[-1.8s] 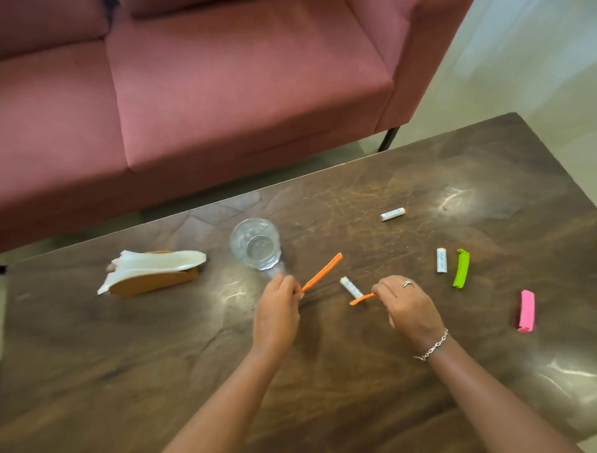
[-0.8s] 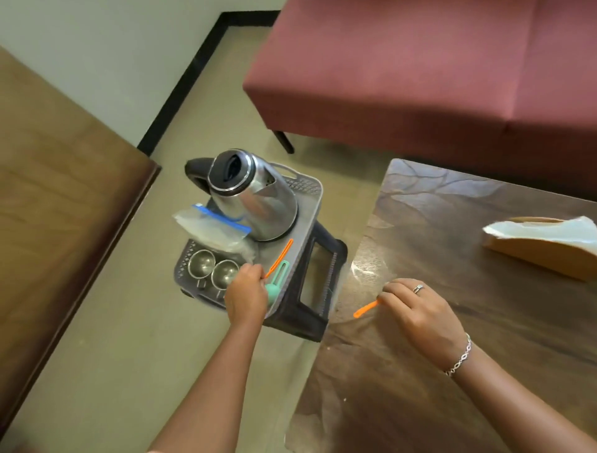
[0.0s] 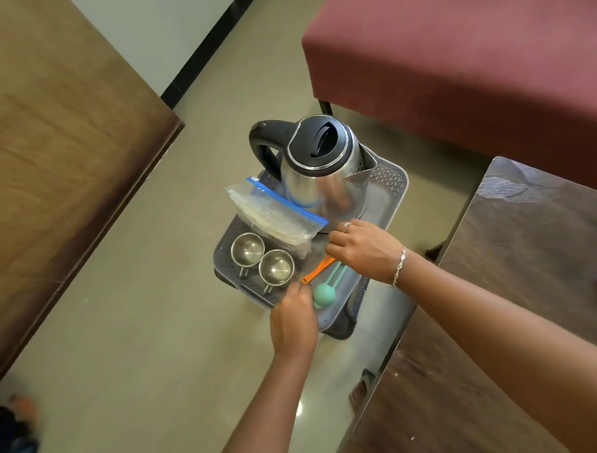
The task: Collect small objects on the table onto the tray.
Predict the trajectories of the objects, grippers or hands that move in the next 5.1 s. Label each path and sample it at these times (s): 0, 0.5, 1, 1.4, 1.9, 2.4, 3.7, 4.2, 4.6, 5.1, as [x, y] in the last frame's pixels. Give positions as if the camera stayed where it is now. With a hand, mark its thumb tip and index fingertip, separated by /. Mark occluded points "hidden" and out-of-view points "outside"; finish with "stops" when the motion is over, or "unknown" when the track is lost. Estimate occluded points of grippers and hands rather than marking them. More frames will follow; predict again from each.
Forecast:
orange bag clip: [325, 266] [313, 283] [313, 283] [313, 283] [320, 258] [333, 249] [327, 261] stops
orange bag clip: [320, 268] [313, 274] [313, 274] [313, 270] [341, 251] [351, 254] [332, 265] stops
left hand: [306, 305]/[308, 301] [303, 302]/[307, 296] [300, 292]/[302, 287] [300, 293]/[301, 287] [310, 272]/[316, 265] [316, 271]/[318, 272] [540, 424]/[540, 379] outside outside outside
right hand: [345, 252]/[345, 256] [316, 262]/[313, 262] [325, 263]/[327, 263] [331, 265]/[338, 273] [325, 271]/[326, 269] [338, 268]/[335, 269] outside outside outside outside

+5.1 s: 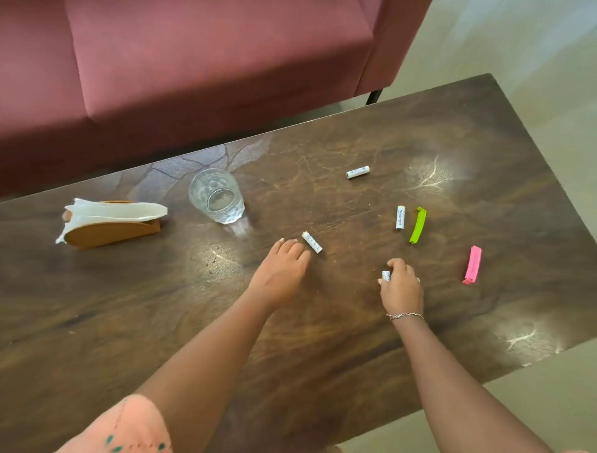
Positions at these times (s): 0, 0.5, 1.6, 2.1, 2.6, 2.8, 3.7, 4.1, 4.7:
white battery: [312, 242] hidden outside outside outside outside stops
white battery: [386, 277] [387, 295] outside outside outside outside outside outside hidden
left hand: [298, 262]/[307, 249] [306, 243]/[313, 239] outside outside outside outside outside outside [34, 366]/[26, 337]
right hand: [383, 280]/[391, 266] [385, 298]/[386, 287] outside outside outside outside outside outside [134, 311]/[101, 284]

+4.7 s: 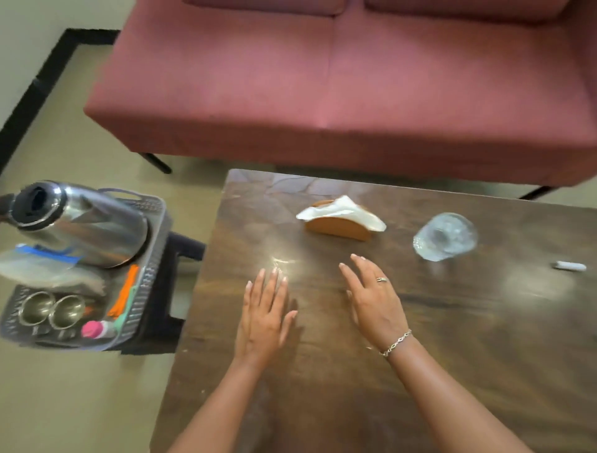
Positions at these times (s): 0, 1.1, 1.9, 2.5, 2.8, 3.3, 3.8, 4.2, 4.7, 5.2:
green bag clip: hidden outside outside outside outside [524, 334] [327, 275] [234, 270] [201, 281] [142, 238]
pink bag clip: hidden outside outside outside outside [431, 303] [221, 254] [137, 242] [144, 247] [150, 251]
left hand: [295, 311]/[284, 284] [514, 357]/[526, 324] outside outside outside [430, 301]/[422, 296] [209, 260]/[211, 251] [137, 246]/[135, 241] [150, 237]/[154, 238] [120, 278]/[128, 269]
right hand: [365, 303]/[355, 270] outside outside outside outside [526, 348]/[530, 332] [332, 280]/[327, 269] [238, 274]/[239, 269] [202, 272]/[212, 280] [153, 231]/[149, 232]

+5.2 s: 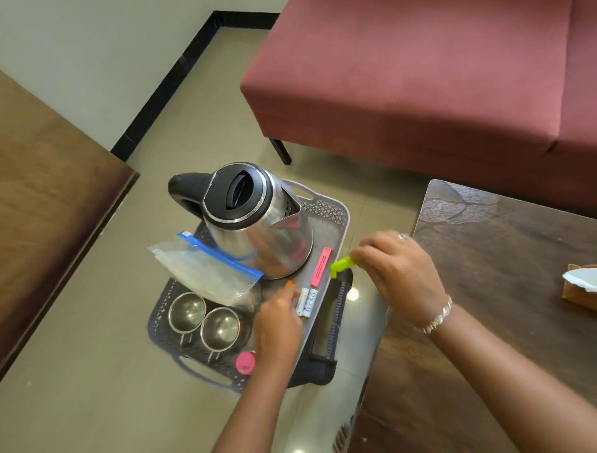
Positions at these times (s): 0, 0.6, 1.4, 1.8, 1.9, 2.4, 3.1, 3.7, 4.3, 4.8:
green bag clip: [346, 264] [311, 274] [317, 263] stops
left hand: [288, 302]/[296, 292] [313, 318]/[314, 315] [361, 327]/[333, 308] outside/[538, 405] outside outside outside outside outside outside
right hand: [358, 256]/[354, 256] [320, 254]/[310, 255] [405, 297]/[391, 285] outside outside outside outside outside outside outside

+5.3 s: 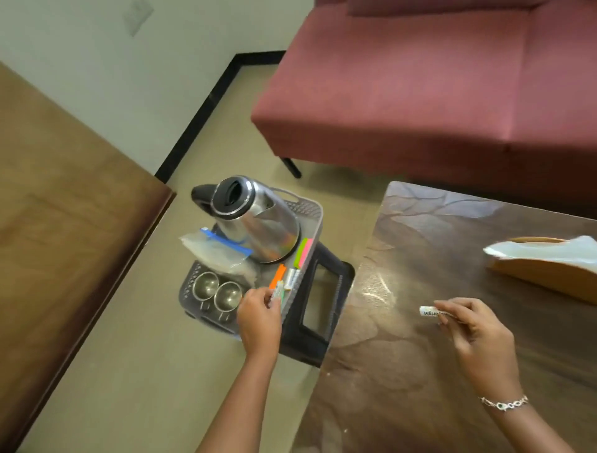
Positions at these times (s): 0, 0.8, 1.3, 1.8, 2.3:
white battery: [276, 293] [286, 274] [287, 280] hidden hidden
white battery: [431, 311] [298, 266] [281, 269] [278, 274] [276, 276]
left hand: [274, 297]/[275, 297] [276, 277]/[281, 279] [273, 287]/[282, 279] [272, 285]/[279, 277] [271, 287]/[279, 284]
right hand: [446, 322]/[437, 308] [312, 266]/[306, 261] [294, 261]/[283, 259] [293, 265]/[285, 263] [290, 268]/[286, 270]

